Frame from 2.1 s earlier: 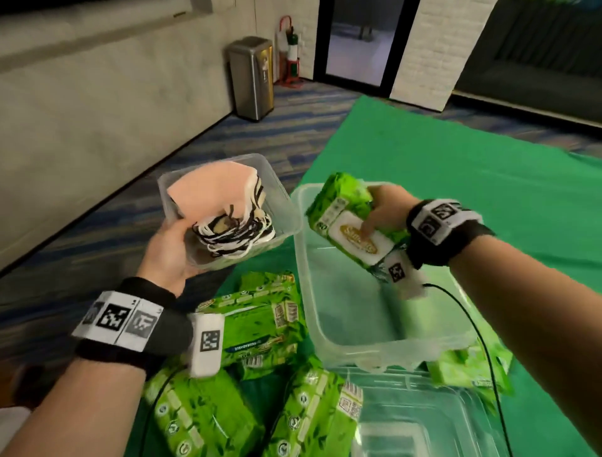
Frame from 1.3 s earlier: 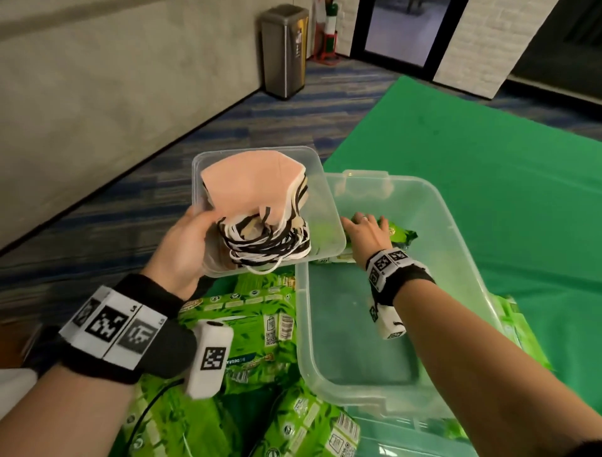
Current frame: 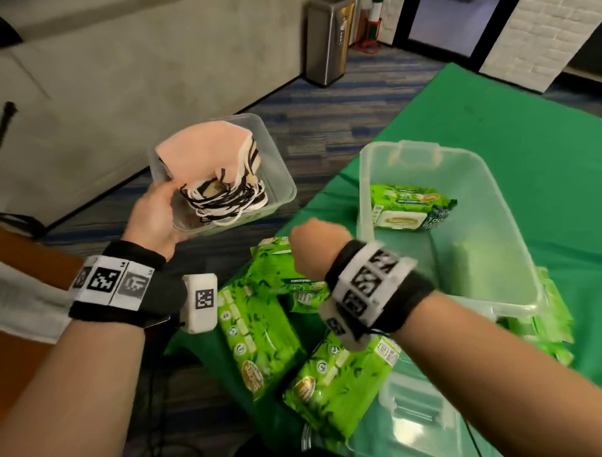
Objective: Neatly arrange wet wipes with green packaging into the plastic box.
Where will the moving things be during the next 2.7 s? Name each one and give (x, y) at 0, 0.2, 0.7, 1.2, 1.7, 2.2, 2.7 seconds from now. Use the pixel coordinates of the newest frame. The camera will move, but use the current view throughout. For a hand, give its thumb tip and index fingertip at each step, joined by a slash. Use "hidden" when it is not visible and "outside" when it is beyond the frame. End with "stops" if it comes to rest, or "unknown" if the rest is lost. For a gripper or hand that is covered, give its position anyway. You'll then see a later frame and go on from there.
small clear tub of face masks: (222, 174) (205, 194) (202, 207) (169, 181) (252, 159) (308, 167) (327, 170)
large green wet wipes pack: (280, 267) (303, 258) (304, 254) (294, 191) (437, 163) (403, 230) (407, 226)
left hand: (182, 176)/(193, 169) (165, 200)/(178, 193) (161, 213)/(170, 201) (132, 187)/(144, 178) (216, 160)/(227, 156) (279, 163)/(289, 155) (298, 164)/(316, 153)
right hand: (302, 244)/(301, 243) (290, 272)/(287, 249) (291, 265)/(285, 239) (276, 184)/(305, 177) (435, 167)/(441, 146) (407, 228)/(396, 211) (399, 247)/(405, 188)

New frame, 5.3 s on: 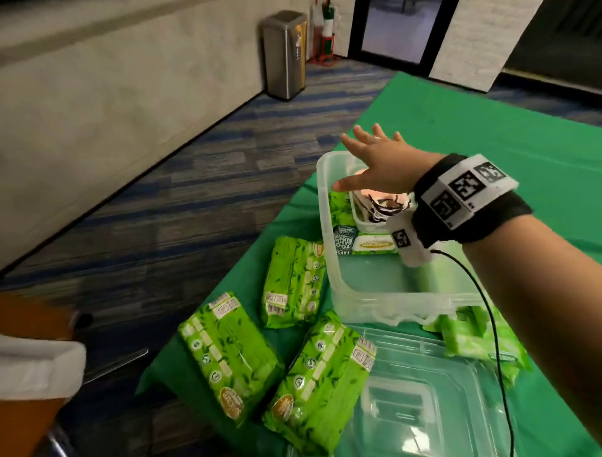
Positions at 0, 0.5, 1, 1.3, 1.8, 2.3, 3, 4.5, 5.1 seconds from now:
large green wet wipes pack: (320, 382) (319, 387) (323, 384) (322, 380) (349, 366) (379, 381) (384, 386) (397, 378) (460, 344)
large green wet wipes pack: (230, 355) (229, 355) (245, 345) (244, 347) (245, 349) (269, 365) (378, 392) (387, 452) (365, 369)

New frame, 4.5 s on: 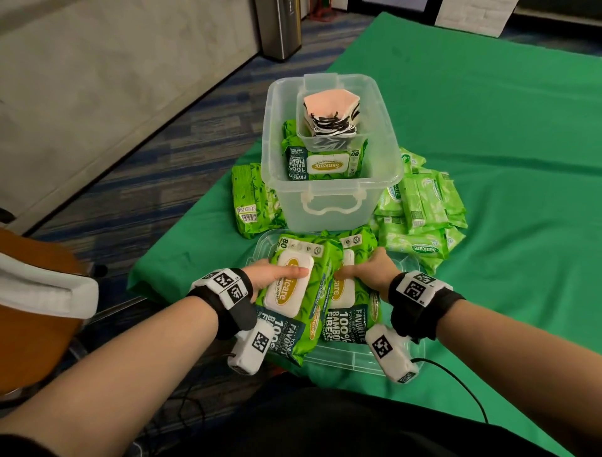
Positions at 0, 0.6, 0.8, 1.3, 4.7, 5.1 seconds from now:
large green wet wipes pack: (351, 285) (381, 230) (378, 85) (316, 154) (242, 103) (242, 103)
large green wet wipes pack: (296, 292) (249, 201) (218, 146) (214, 146) hidden hidden
left hand: (309, 277)/(295, 275) (266, 211)/(239, 174) (239, 141)/(204, 124) (225, 133)/(198, 125) unknown
right hand: (330, 274)/(363, 258) (368, 246)/(387, 190) (370, 119)/(401, 55) (325, 170)/(317, 136) unknown

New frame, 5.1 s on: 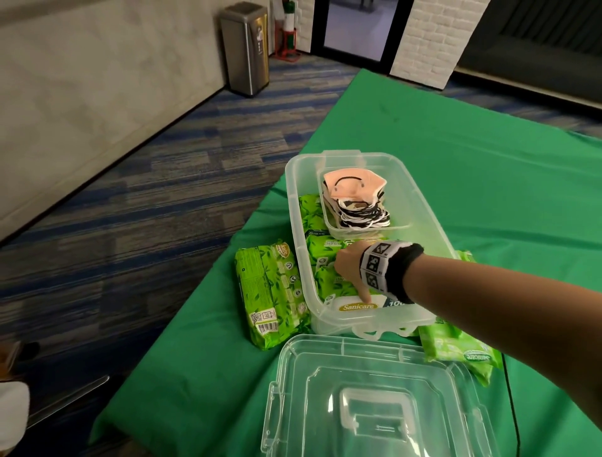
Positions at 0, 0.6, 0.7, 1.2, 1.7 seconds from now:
large green wet wipes pack: (271, 293) (271, 293) (271, 293) (264, 279) (230, 266)

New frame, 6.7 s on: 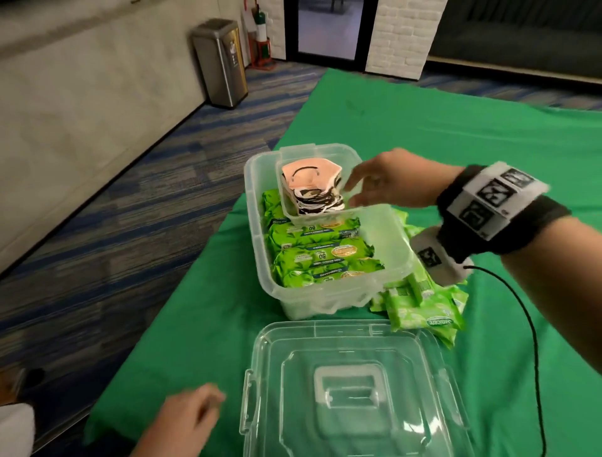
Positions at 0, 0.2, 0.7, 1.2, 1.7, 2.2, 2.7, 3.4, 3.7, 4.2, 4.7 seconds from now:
stack of small light-green wipes packs: (423, 314) (423, 314) (409, 308) (421, 310) (424, 325) (424, 346) (421, 336) (402, 338) (421, 355) (390, 338) (385, 336)

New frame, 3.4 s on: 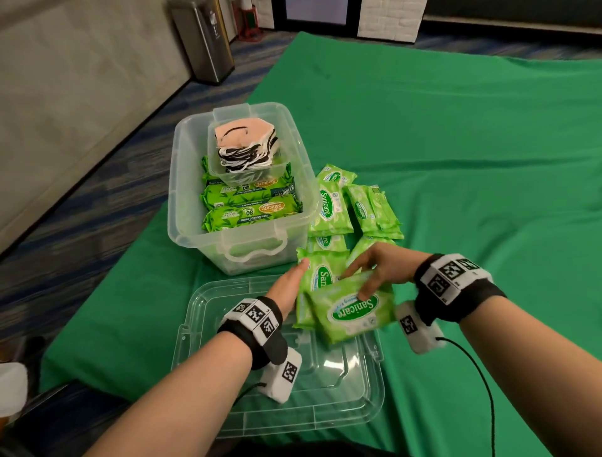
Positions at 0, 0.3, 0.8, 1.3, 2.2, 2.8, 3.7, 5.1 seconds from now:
stack of small light-green wipes packs: (322, 285) (329, 297) (311, 286) (308, 285) (329, 289) (315, 280) (319, 287) hidden
left hand: (315, 255)/(312, 266) (336, 304)/(324, 278) (321, 288)/(309, 272) (308, 270)/(304, 266) (330, 287)/(321, 272) (314, 262)/(303, 259) (293, 268)/(299, 266) unknown
right hand: (359, 301)/(343, 280) (318, 267)/(320, 246) (322, 253)/(325, 238) (325, 214)/(348, 202) (320, 312)/(345, 262) (317, 305)/(324, 251) (325, 311)/(338, 262) unknown

